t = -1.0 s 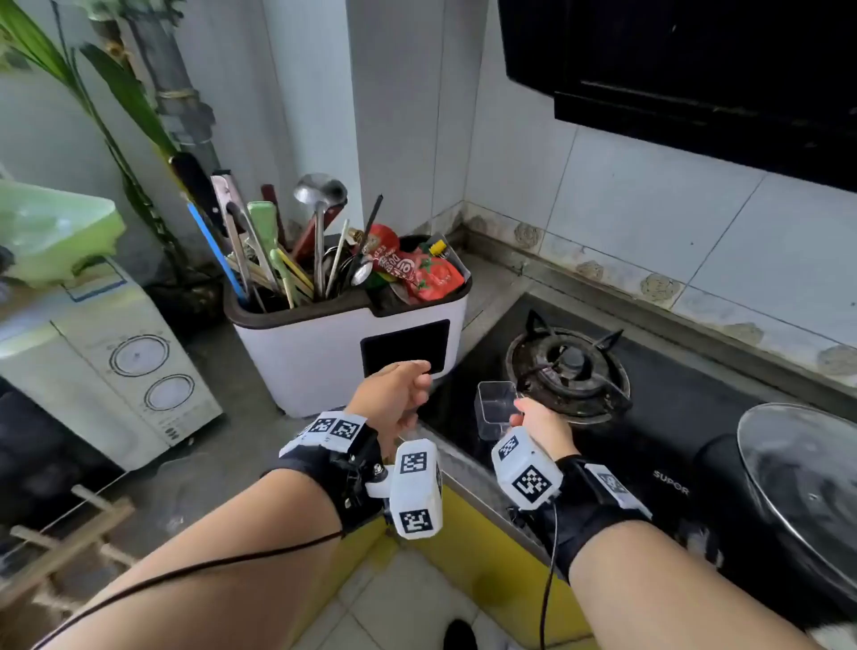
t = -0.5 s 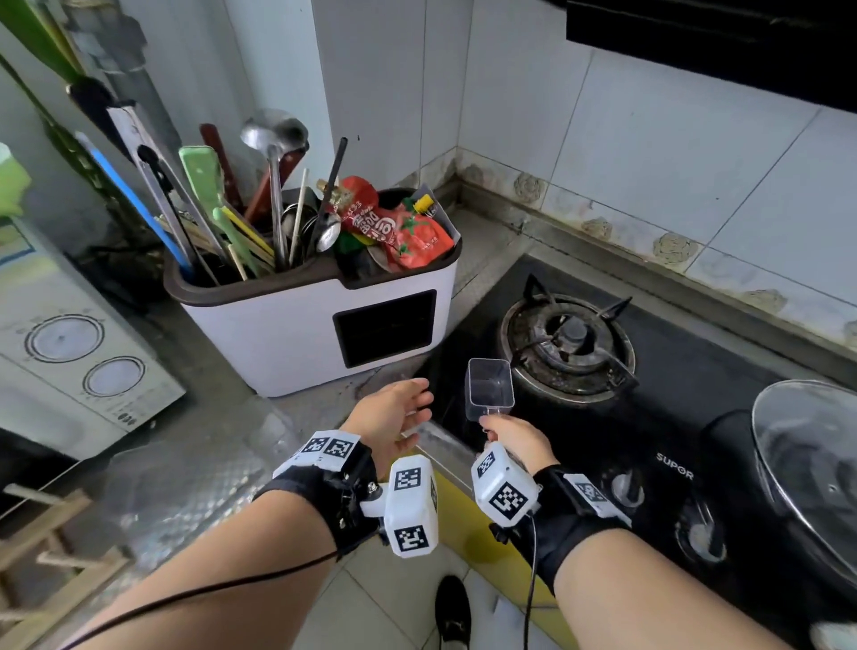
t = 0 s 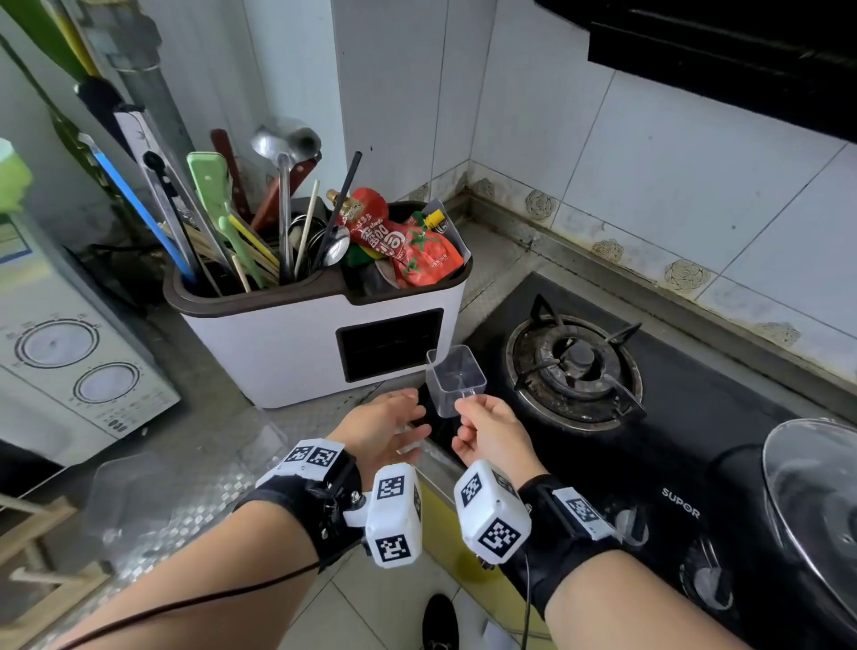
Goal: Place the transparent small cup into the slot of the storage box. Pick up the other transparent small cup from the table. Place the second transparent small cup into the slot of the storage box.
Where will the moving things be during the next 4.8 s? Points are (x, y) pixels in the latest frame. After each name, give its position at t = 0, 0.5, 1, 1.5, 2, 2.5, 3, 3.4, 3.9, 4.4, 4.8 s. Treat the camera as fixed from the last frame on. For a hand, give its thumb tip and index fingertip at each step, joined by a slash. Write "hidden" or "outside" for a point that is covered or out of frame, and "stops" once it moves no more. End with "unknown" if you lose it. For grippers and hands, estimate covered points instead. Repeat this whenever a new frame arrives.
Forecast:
transparent small cup: (455, 379) (423, 344) (418, 337) (414, 336) stops
transparent small cup: (260, 445) (260, 445) (260, 445) (260, 445) (260, 445) (260, 445) (255, 446) (305, 414) (377, 380) (375, 372) (369, 360)
transparent small cup: (127, 499) (127, 499) (127, 499) (127, 499) (127, 491) (127, 484) (126, 476) (151, 463) (258, 420) (298, 410) (306, 410)
left hand: (414, 398)/(422, 394) (401, 371)/(407, 360) (386, 351)/(396, 342) (324, 361)/(339, 351) (168, 406)/(180, 386) (152, 467)/(99, 446) (166, 495)/(84, 473) (184, 482)/(167, 492) (276, 429)/(233, 413) (308, 418)/(271, 389) (310, 412)/(274, 385)
right hand: (455, 405)/(463, 405) (425, 372)/(431, 368) (422, 346)/(424, 346) (413, 341)/(416, 335) (330, 419)/(328, 422) (273, 468)/(287, 465) (263, 464)/(269, 460) (305, 433)/(311, 432) (373, 398)/(378, 399) (369, 383)/(375, 384) (368, 372)/(362, 382)

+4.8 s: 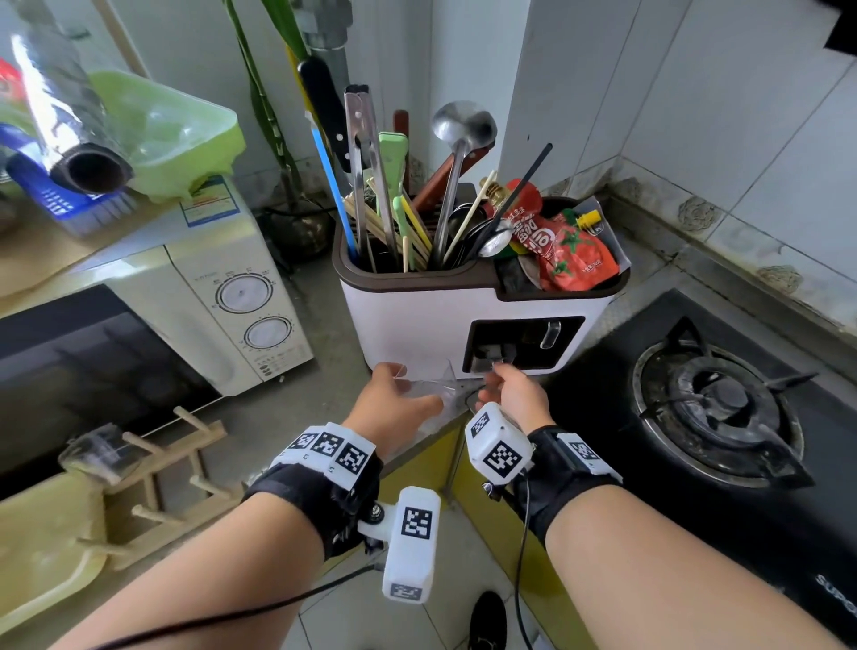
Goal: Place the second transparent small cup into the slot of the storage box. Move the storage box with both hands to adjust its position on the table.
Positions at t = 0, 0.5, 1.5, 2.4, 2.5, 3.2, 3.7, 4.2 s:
transparent small cup: (431, 394) (455, 407) (528, 364) (533, 346) (529, 346) (513, 324) stops
white storage box with utensils: (471, 315) (471, 315) (471, 315) (471, 315) (471, 315) (471, 315) (475, 312) (454, 303)
left hand: (438, 397)/(402, 363) (461, 406)/(424, 365) (487, 362)/(493, 384) (479, 333)/(488, 353) (461, 328)/(467, 349) (399, 308)/(391, 333) (390, 292)/(385, 324) (363, 263)/(356, 300)
right hand: (491, 368)/(485, 377) (452, 373)/(448, 403) (529, 341)/(508, 386) (506, 349)/(502, 348) (506, 345)/(506, 346) (638, 286)/(622, 302) (623, 274)/(611, 282) (587, 267)/(583, 286)

